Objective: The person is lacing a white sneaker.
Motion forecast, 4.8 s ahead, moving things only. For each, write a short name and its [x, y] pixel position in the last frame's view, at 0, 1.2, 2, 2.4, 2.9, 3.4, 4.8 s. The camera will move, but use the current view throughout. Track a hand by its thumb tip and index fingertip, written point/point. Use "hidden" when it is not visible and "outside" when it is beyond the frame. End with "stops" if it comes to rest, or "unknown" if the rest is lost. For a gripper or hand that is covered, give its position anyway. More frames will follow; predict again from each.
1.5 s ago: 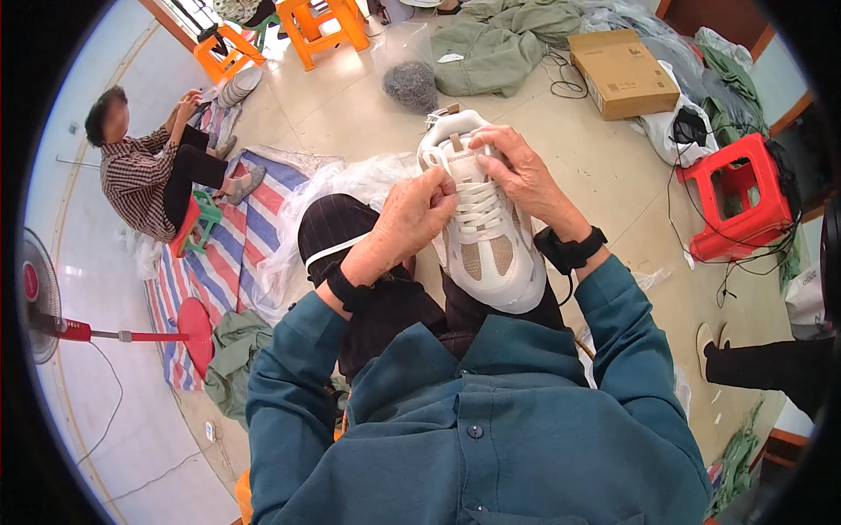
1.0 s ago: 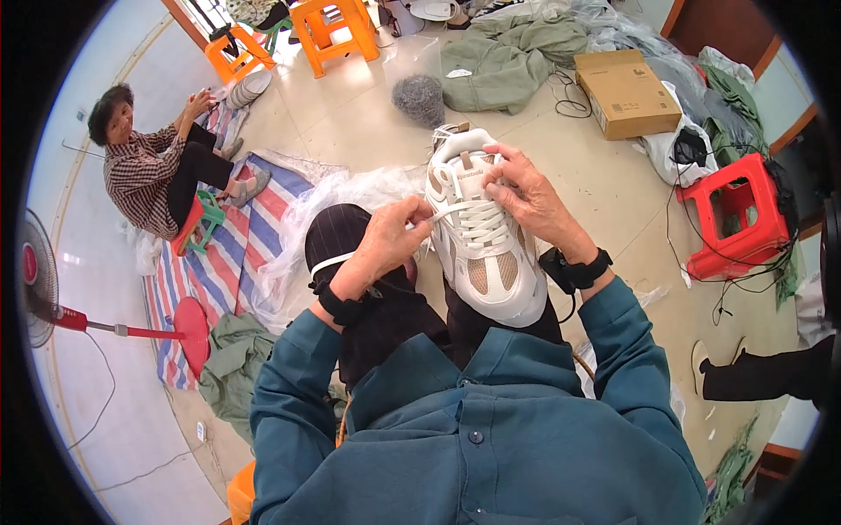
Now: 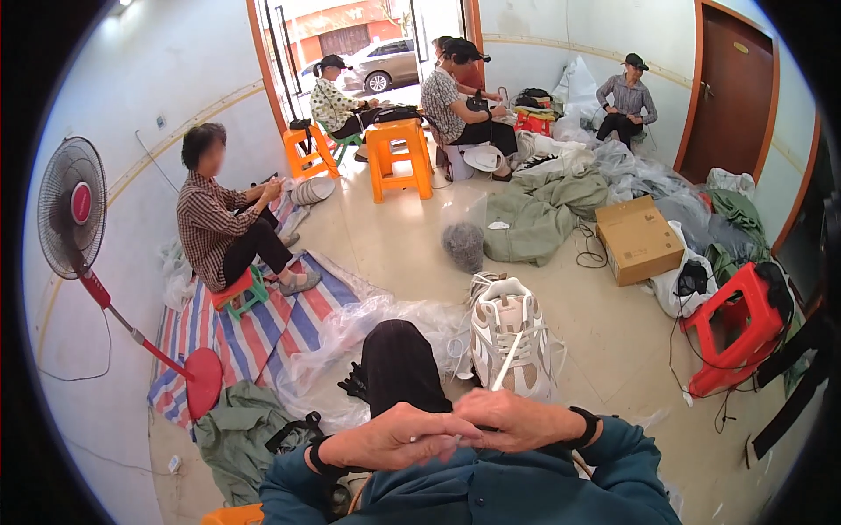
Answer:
white shoelace: [506, 365] [528, 370] [522, 370] [516, 328] [515, 335] [513, 343] [512, 344]
left hand: [450, 443]/[475, 432] [518, 387]/[530, 373] [519, 384]/[530, 373] [489, 313]/[490, 303] [507, 309]/[495, 306] [509, 307]/[502, 303] [509, 309]/[501, 299]
right hand: [465, 442]/[451, 428] [564, 373]/[552, 359] [531, 385]/[529, 381] [531, 326]/[531, 320] [529, 321]/[524, 318] [532, 332]/[525, 329] [522, 338]/[518, 331]

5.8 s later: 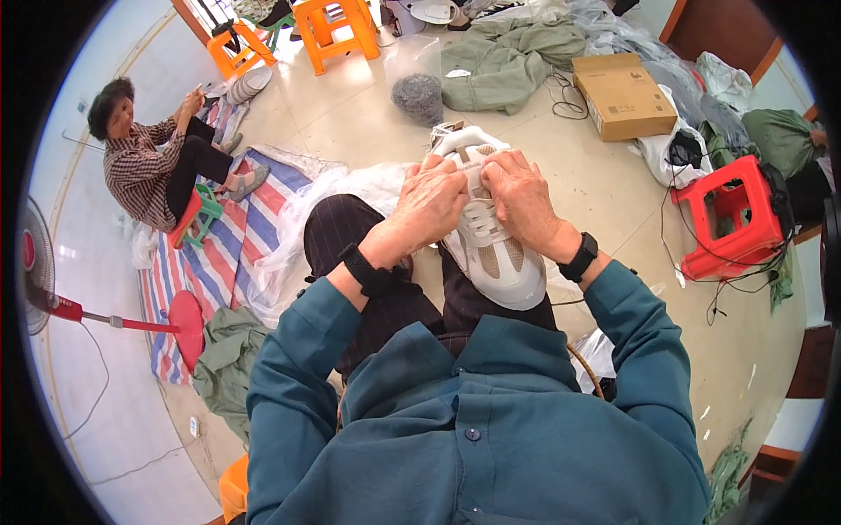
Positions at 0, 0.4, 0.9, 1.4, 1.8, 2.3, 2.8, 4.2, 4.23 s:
white shoelace: [478, 207] [476, 208] [454, 208] [452, 197] [379, 195] [367, 204] [368, 221] [431, 248] [431, 248]
left hand: [462, 198]/[458, 196] [458, 197]/[453, 192] [453, 195]/[444, 191] [420, 192]/[425, 189] [247, 239]/[245, 237] [202, 295]/[202, 299] [200, 301]/[192, 303] [360, 255]/[370, 239] [360, 255]/[369, 240]
right hand: [495, 193]/[490, 184] [491, 196]/[484, 179] [469, 198]/[462, 183] [456, 190]/[469, 189] [448, 188]/[462, 188] [455, 192]/[468, 191] [464, 208]/[465, 192] [487, 203]/[485, 170] [486, 203]/[485, 170]

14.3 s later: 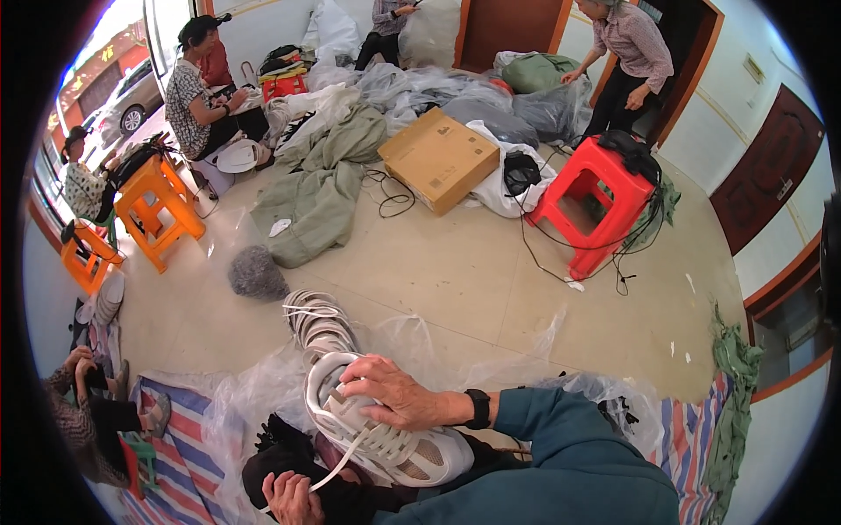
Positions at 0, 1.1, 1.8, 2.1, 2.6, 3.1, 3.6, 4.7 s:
white shoelace: [350, 454] [351, 455] [350, 442] [350, 439] [343, 435] [354, 417] [381, 472] outside
left hand: [309, 493]/[306, 481] [309, 492]/[307, 481] [259, 509]/[254, 499] outside/[274, 522] [324, 502]/[308, 484] [305, 484]/[302, 480] [415, 508]/[404, 483] outside/[349, 511]
right hand: [365, 413]/[345, 394] [365, 412]/[346, 394] [388, 416]/[380, 406] [393, 419]/[389, 412] [387, 404]/[388, 399] [388, 384]/[387, 374] [455, 474]/[443, 474] [496, 472]/[485, 470]

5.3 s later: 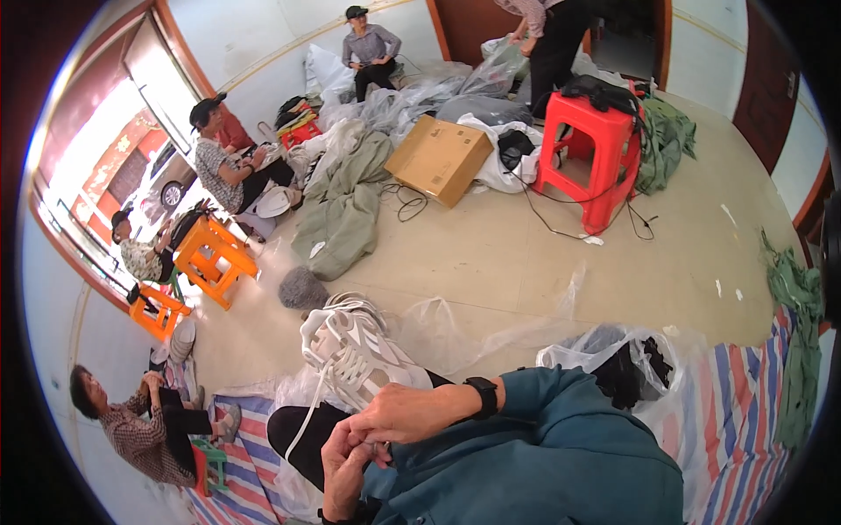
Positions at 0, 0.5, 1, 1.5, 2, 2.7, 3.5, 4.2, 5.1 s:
white shoelace: [340, 383] [346, 375] [343, 377] [327, 392] [339, 373] [342, 377] [343, 366] [352, 368] [356, 365]
left hand: [369, 441]/[373, 426] [363, 445]/[373, 441] [361, 439]/[374, 441] [343, 433]/[347, 434] [317, 378]/[316, 377] [318, 363]/[315, 364] [319, 364]/[317, 364] [331, 370]/[331, 370] [337, 373]/[334, 363]
right hand: [372, 445]/[368, 439] [365, 438]/[367, 431] [357, 434]/[358, 427] [349, 398]/[347, 390] [325, 355]/[314, 337] [327, 359]/[315, 340] [337, 345]/[324, 331] stops

